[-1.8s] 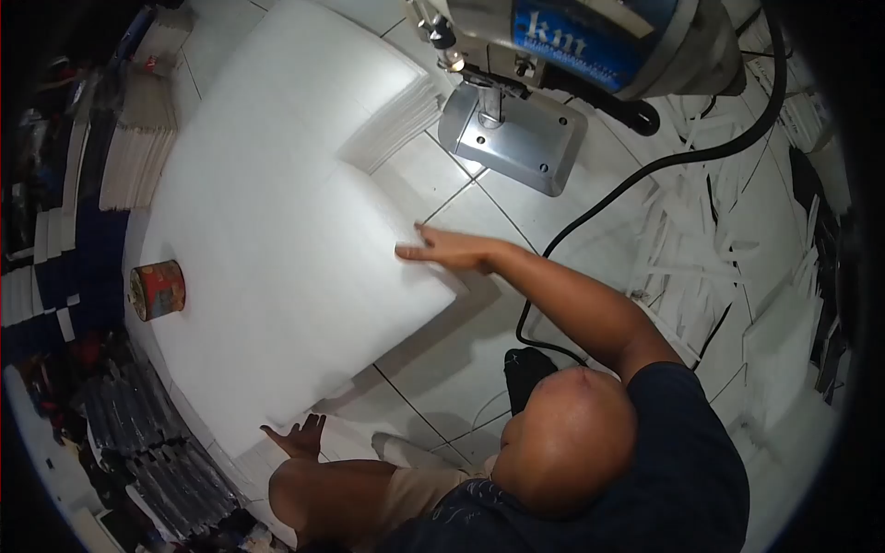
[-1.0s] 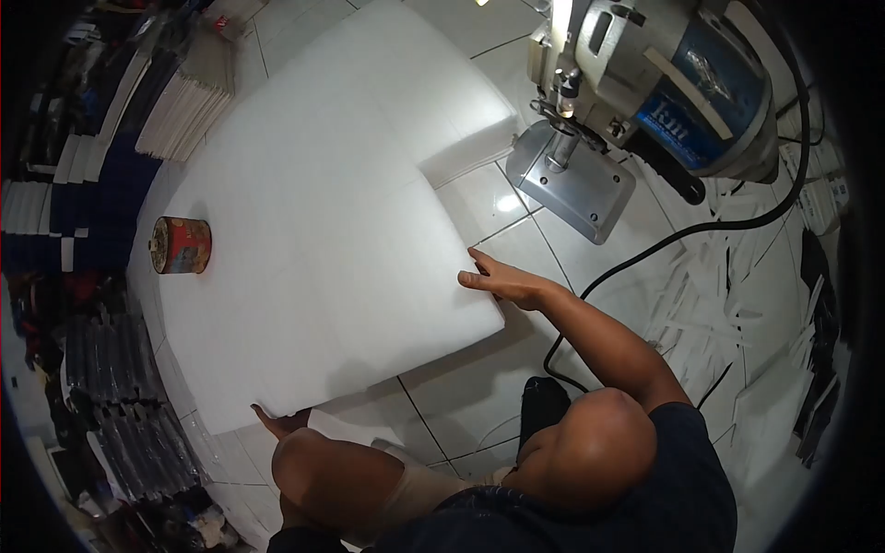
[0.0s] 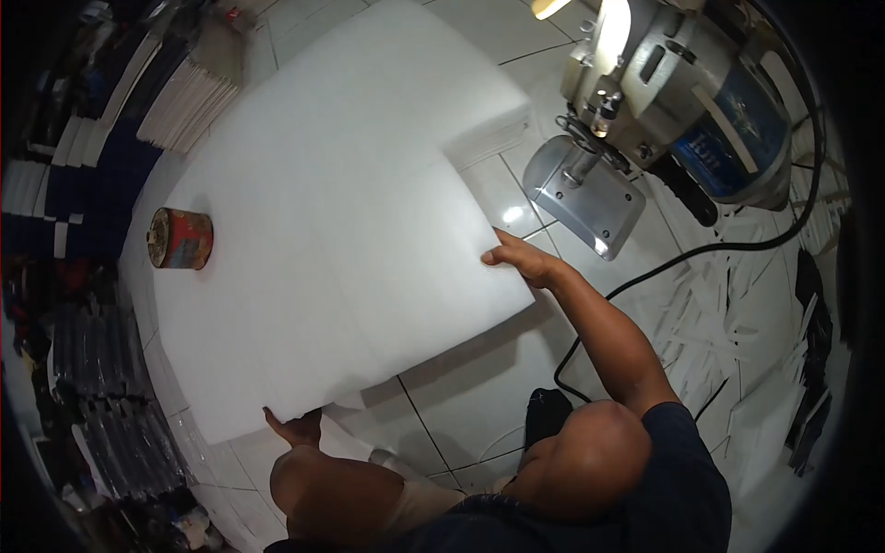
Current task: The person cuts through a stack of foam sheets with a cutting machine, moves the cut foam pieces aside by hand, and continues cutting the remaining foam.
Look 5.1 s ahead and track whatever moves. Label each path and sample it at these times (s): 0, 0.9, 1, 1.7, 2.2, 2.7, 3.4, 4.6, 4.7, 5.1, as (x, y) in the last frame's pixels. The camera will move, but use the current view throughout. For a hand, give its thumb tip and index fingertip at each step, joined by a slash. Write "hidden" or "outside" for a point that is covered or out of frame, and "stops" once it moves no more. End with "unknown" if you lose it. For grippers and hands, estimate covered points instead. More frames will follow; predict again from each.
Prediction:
large stack of white foam sheets: (339, 228) (318, 251) (318, 251) (307, 234) (336, 240) (331, 204) stops
left hand: (264, 408)/(280, 387) (241, 413)/(265, 400) (244, 410)/(268, 398) (246, 410)/(270, 401) (242, 412)/(259, 395) (247, 412)/(244, 422) (325, 238)/(299, 219) unknown
right hand: (486, 263)/(474, 233) (494, 241)/(500, 244) (498, 239)/(504, 243) (484, 247)/(492, 251) (479, 260)/(488, 267) (539, 232)/(534, 243) (631, 264)/(636, 244) (496, 287)/(502, 272) (493, 288)/(500, 268) (500, 299)/(503, 271)

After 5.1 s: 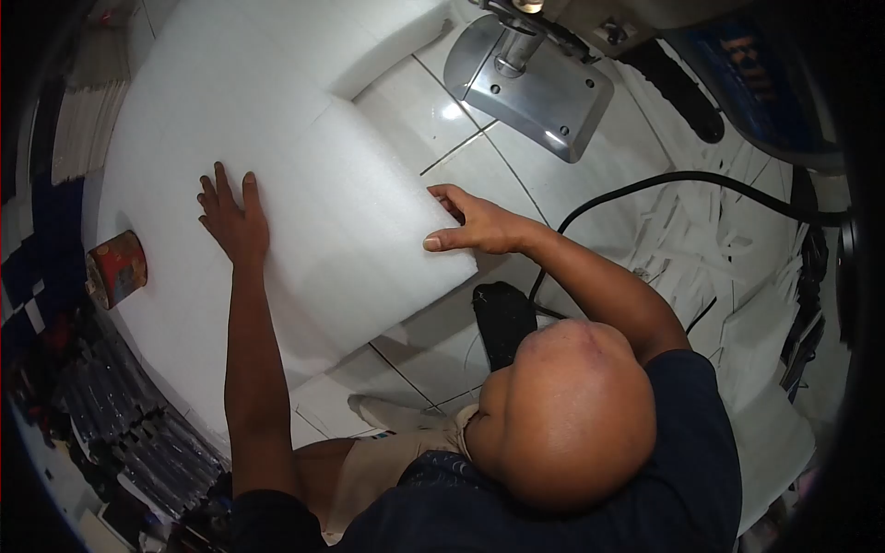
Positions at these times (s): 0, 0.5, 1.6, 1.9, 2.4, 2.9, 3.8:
silver and blue cutting machine: (671, 41) (671, 41) (671, 41) (671, 41) outside outside outside
right hand: (430, 245)/(437, 196) (467, 222)/(448, 239) (451, 195)/(425, 218) (461, 209)/(457, 224) (658, 103)/(687, 73) (612, 55)/(617, 10) outside

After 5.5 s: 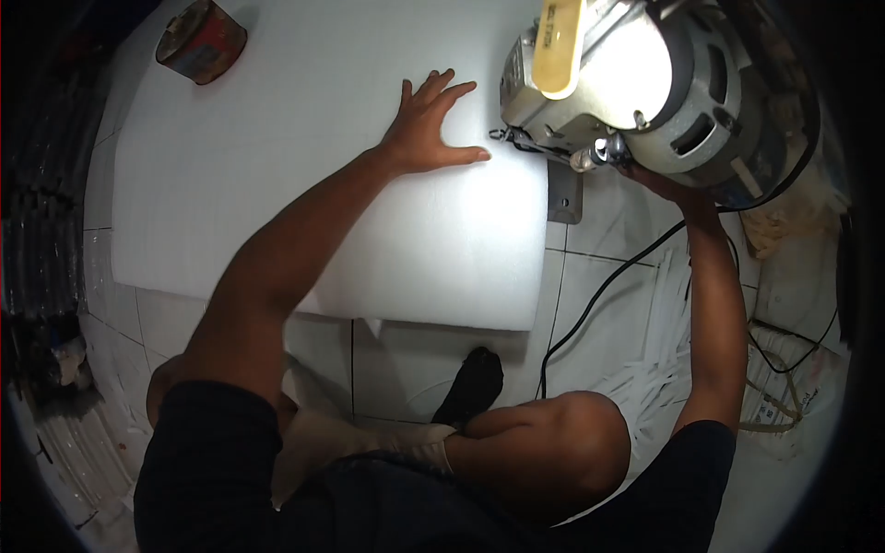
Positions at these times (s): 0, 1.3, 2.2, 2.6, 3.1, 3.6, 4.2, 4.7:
silver and blue cutting machine: (643, 104) (668, 113) (651, 98) (647, 87) (644, 79) (635, 85) (632, 85) (632, 93)
left hand: (477, 156)/(467, 88) (366, 230)/(351, 154) (413, 229)/(401, 156) (438, 232)/(427, 159) (472, 235)/(458, 165) (500, 238)/(486, 167) (519, 243)/(504, 171) (527, 244)/(509, 171)
right hand: (622, 163)/(619, 132) (630, 156)/(633, 131) (620, 166)/(631, 138) (625, 159)/(630, 130) (634, 152)/(630, 128) (628, 148)/(631, 127) (614, 139)/(618, 122) (612, 152)/(615, 129)

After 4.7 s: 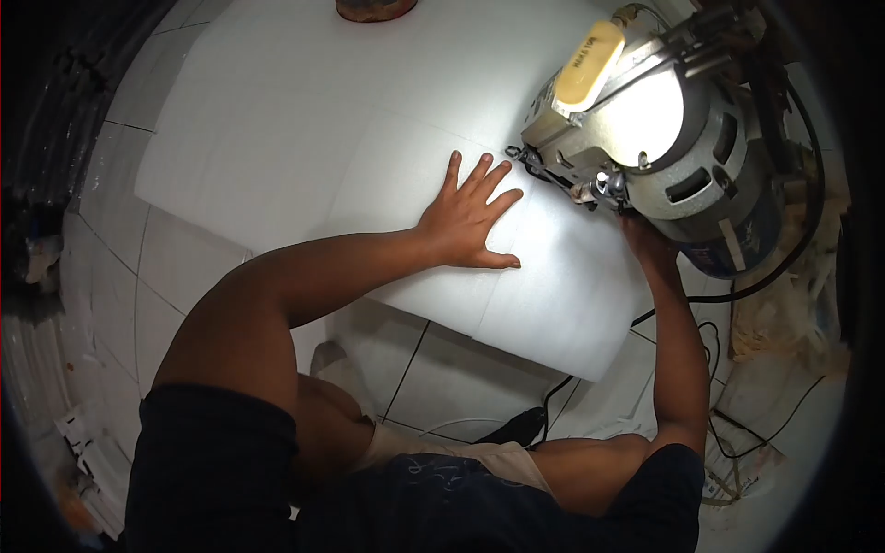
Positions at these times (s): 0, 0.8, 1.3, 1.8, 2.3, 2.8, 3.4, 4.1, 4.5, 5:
silver and blue cutting machine: (650, 145) (643, 165) stops
cut white foam block: (567, 283) (567, 283) (568, 287) (576, 305) (591, 413) (637, 523) (663, 493) outside outside outside
left hand: (515, 261)/(516, 189) (512, 262)/(515, 192) (504, 263)/(511, 195) (498, 249)/(508, 200) (476, 351)/(502, 298) outside/(613, 457) (466, 477)/(528, 376) (461, 428)/(489, 422) (442, 424)/(472, 418) (444, 417)/(470, 415)
right hand: (620, 198)/(629, 177) (651, 310)/(640, 318) (608, 326)/(581, 314) (603, 351)/(599, 303) (591, 465)/(616, 418) (620, 490)/(633, 447) (647, 551)/(670, 509) outside outside outside

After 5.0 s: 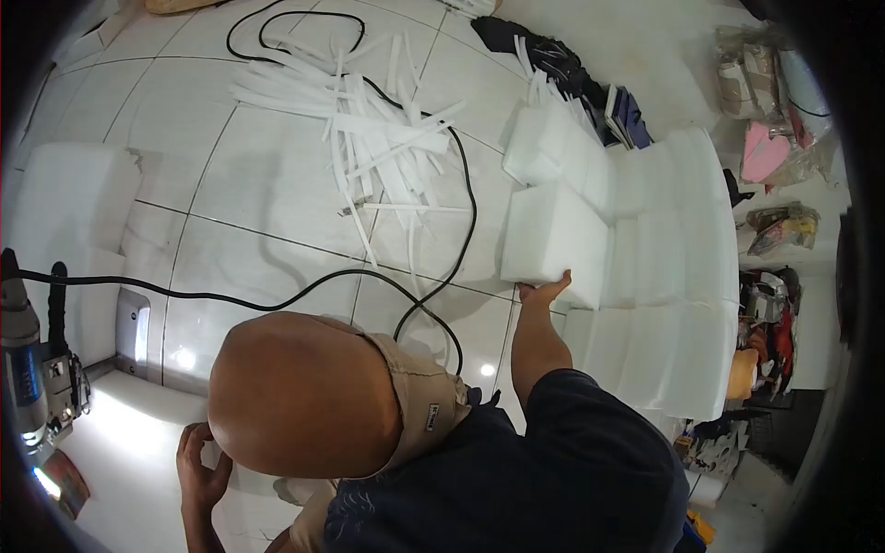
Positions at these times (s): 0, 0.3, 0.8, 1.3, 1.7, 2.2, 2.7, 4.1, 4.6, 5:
silver and blue cutting machine: (35, 373) (35, 373) (35, 373) (35, 373) (28, 359) (29, 370) (30, 376) (43, 423) (47, 432) (55, 447)
left hand: (226, 453)/(215, 433) (226, 456)/(214, 429) (207, 485)/(197, 469) (145, 511)/(126, 514) (157, 509)/(132, 515) (160, 510)/(135, 515) (161, 509)/(133, 514) (160, 509)/(136, 516) stops
right hand: (568, 270)/(552, 267) (578, 269)/(557, 269) (399, 292)/(402, 284) (79, 353)/(55, 346) (63, 339)/(54, 327) (61, 348)/(48, 347) (58, 353)/(47, 352) (64, 385)/(44, 396) (67, 394)/(48, 401) (70, 413)/(49, 406)

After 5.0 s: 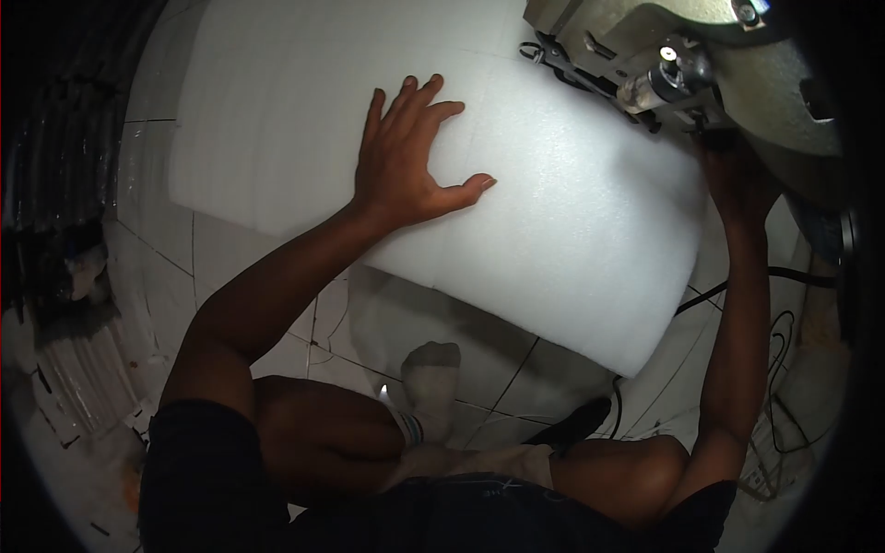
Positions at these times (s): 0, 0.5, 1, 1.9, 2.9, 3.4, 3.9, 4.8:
silver and blue cutting machine: (705, 62) (693, 54) (713, 32) (695, 40) (728, 9) (692, 12) stops
cut white foam block: hidden hidden hidden hidden (581, 254) (570, 258) (576, 237) (606, 488)
left hand: (480, 180)/(455, 107) (479, 177)/(458, 107) (462, 191)/(455, 113) (478, 207)/(469, 128) (490, 226)/(478, 132) (481, 217)/(474, 125) (463, 197)/(466, 127) (371, 159)/(379, 110)
right hand: (697, 124)/(728, 100) (692, 140)/(692, 122) (692, 144)/(695, 114) (689, 143)/(708, 113) (673, 144)/(704, 113) (655, 302)/(658, 274) (633, 297)/(624, 243) outside/(604, 536)

